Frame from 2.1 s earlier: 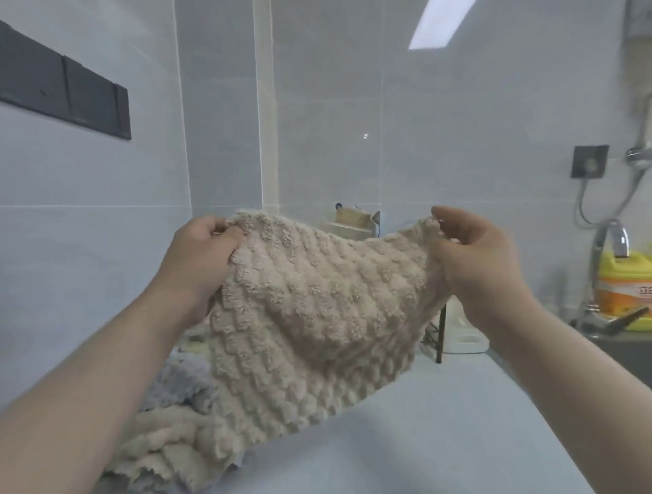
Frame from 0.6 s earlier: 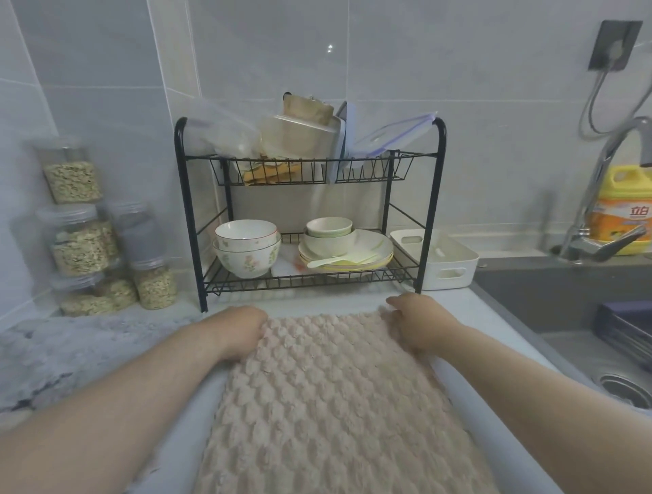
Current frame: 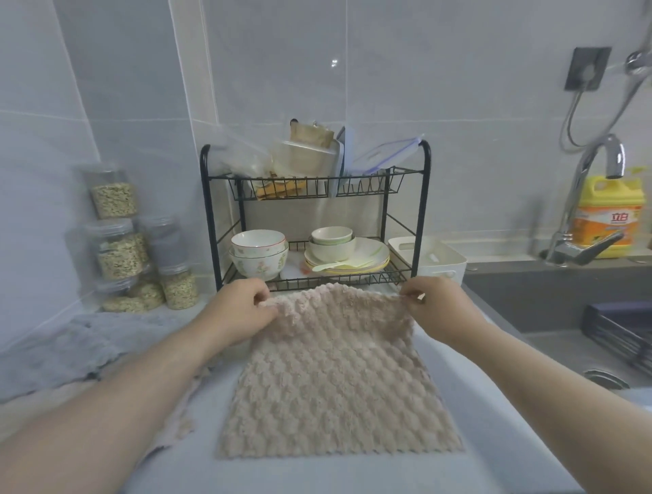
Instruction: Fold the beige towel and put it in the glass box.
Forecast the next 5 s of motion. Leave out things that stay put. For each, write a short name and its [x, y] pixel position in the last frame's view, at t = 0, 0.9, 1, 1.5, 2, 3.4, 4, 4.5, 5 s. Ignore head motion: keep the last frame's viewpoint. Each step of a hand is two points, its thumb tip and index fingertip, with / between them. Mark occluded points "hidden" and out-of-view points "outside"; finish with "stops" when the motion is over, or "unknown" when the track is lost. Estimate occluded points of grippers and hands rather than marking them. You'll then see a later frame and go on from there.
beige towel: [338, 375] [342, 417] [340, 419] [340, 411] [338, 397] [314, 393] [315, 402] [325, 404] [330, 412]
left hand: [277, 309]/[269, 309] [222, 432]/[227, 434] [220, 436]/[225, 437] [317, 407]/[316, 358] [325, 409]/[308, 354] [286, 374]/[283, 370] [307, 361]/[305, 317] [317, 394]/[306, 355] [302, 389]/[298, 389]
right hand: [410, 295]/[401, 298] [463, 439]/[472, 451] [456, 443]/[473, 454] [382, 402]/[388, 390] [379, 380]/[383, 369] [345, 365]/[339, 355] [341, 357]/[330, 346] [334, 386]/[330, 355] [358, 394]/[381, 381]

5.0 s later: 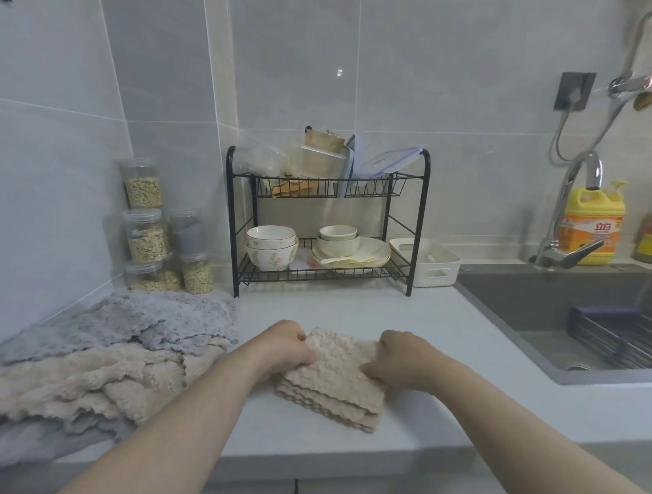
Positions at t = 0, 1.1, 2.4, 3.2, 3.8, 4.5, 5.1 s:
beige towel: [336, 379] [342, 370] [338, 311] [333, 175] [618, 60] hidden hidden
left hand: [313, 359]/[309, 359] [304, 365]/[296, 362] [316, 309]/[301, 293] [312, 144]/[314, 152] [599, 56]/[580, 53] unknown
right hand: [361, 364]/[381, 355] [379, 369]/[378, 363] [354, 319]/[360, 298] [359, 158]/[366, 151] outside unknown

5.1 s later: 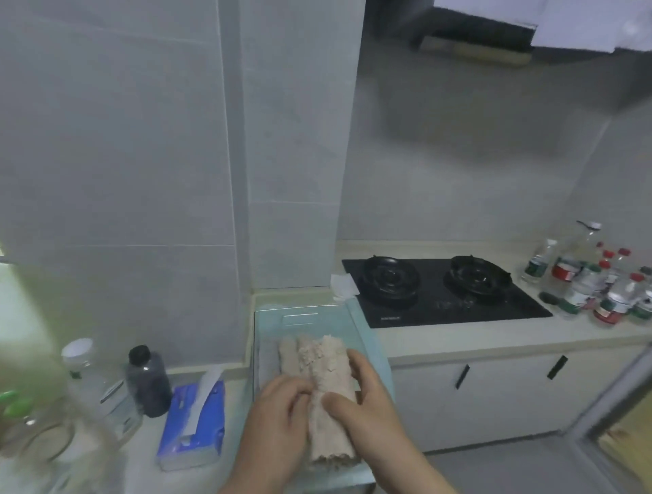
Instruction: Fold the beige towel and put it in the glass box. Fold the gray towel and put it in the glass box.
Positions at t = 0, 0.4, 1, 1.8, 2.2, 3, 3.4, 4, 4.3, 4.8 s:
beige towel: [328, 397] [336, 332] [325, 363] [317, 351] [318, 360] [326, 353] [344, 348] [344, 348] hidden hidden
left hand: [304, 393]/[315, 396] [328, 299]/[335, 325] [312, 318]/[334, 338] [311, 377]/[299, 342] [314, 374]/[300, 343] [286, 312]/[285, 306] [281, 280]/[262, 260] outside unknown
right hand: [328, 406]/[336, 350] [315, 327]/[323, 324] [321, 334]/[312, 355] [305, 337]/[308, 334] [311, 332]/[307, 339] [319, 317]/[314, 312] [319, 263]/[312, 247] [325, 419]/[289, 394] unknown

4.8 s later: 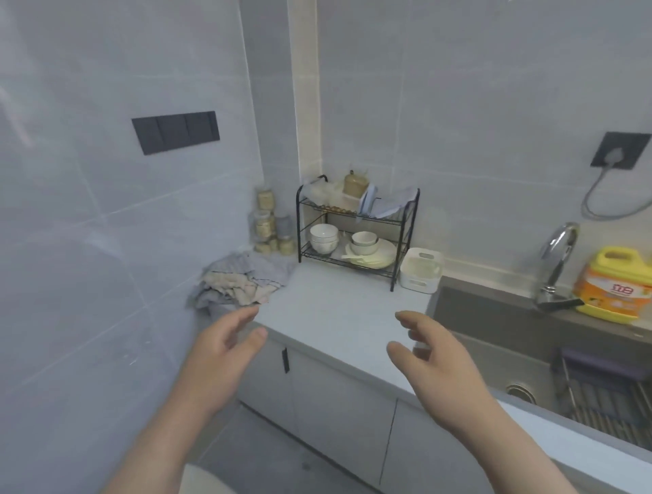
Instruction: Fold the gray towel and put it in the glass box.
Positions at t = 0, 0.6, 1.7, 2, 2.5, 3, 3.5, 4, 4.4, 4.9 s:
gray towel: [250, 268] [250, 268] [250, 268] [259, 264] [255, 268] [254, 260] [263, 264] [298, 275] [316, 265] [309, 311]
left hand: [265, 332]/[267, 307] [274, 245]/[274, 235] [245, 263]/[254, 255] [242, 263]/[251, 260] [236, 258]/[242, 259] [225, 269]/[234, 269] [258, 242]/[254, 245] [284, 225]/[285, 225] [293, 236]/[296, 241] [285, 313]/[287, 314]
right hand: [391, 341]/[393, 307] [350, 239]/[349, 226] [266, 256]/[267, 255] [256, 261]/[254, 260] [257, 267]/[253, 266] [266, 240]/[263, 242] [257, 224]/[260, 225] [335, 244]/[331, 248] [347, 253]/[345, 254] [320, 329]/[323, 333]

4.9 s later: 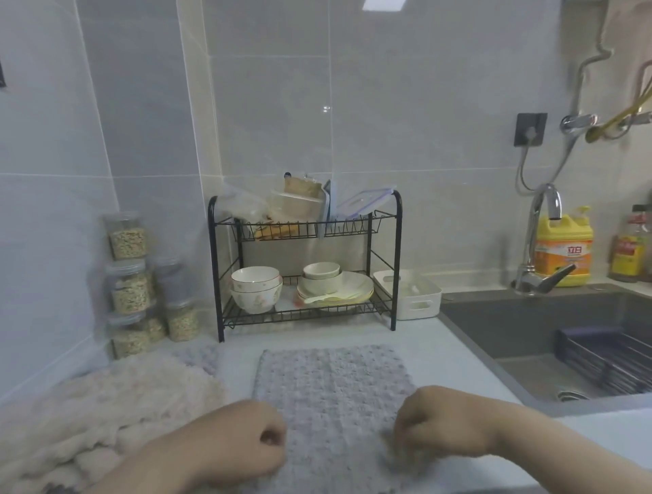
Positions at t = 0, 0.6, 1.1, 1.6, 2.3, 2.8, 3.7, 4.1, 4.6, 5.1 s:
gray towel: [336, 413] [334, 410] [339, 411] [340, 401] [349, 427] [346, 427] [342, 425] [362, 422] [378, 420] [320, 416]
left hand: [285, 448]/[282, 451] [299, 392]/[286, 390] [266, 344]/[271, 347] [264, 341]/[271, 344] [251, 420]/[259, 425] [236, 439]/[257, 440] [325, 441]/[302, 383] [350, 425]/[338, 375] [383, 386]/[373, 386] [293, 388]/[288, 378]
right hand: [399, 440]/[401, 447] [365, 380]/[364, 366] [377, 336]/[378, 342] [403, 329]/[399, 334] [431, 420]/[424, 418] [448, 451]/[424, 451] [369, 423]/[374, 382] [418, 389]/[431, 399] [411, 354]/[413, 323] [344, 362]/[330, 357]

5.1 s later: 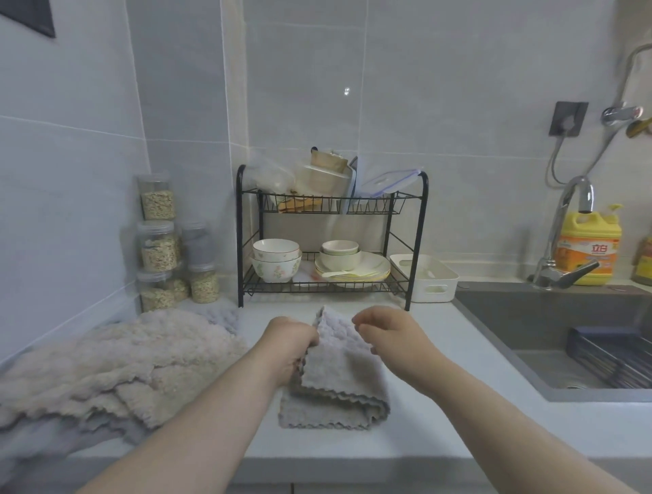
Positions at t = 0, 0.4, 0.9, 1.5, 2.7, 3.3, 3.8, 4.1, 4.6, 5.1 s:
gray towel: [338, 375] [332, 384] [329, 388] [335, 392] [346, 338] [348, 345] [347, 341] [346, 339] [329, 257] [361, 155]
left hand: [313, 349]/[309, 338] [304, 367]/[307, 366] [300, 379]/[305, 369] [337, 397]/[328, 340] [325, 329]/[334, 316] [312, 350]/[327, 329] [319, 348]/[309, 312] [310, 344]/[301, 317] [298, 239]/[316, 246] [344, 152]/[336, 146]
right hand: [364, 328]/[351, 323] [357, 374]/[340, 365] [363, 373]/[342, 362] [349, 365]/[343, 338] [373, 342]/[362, 344] [385, 360]/[368, 328] [375, 347]/[382, 324] [378, 344]/[382, 323] [353, 262]/[356, 248] [382, 157]/[379, 151]

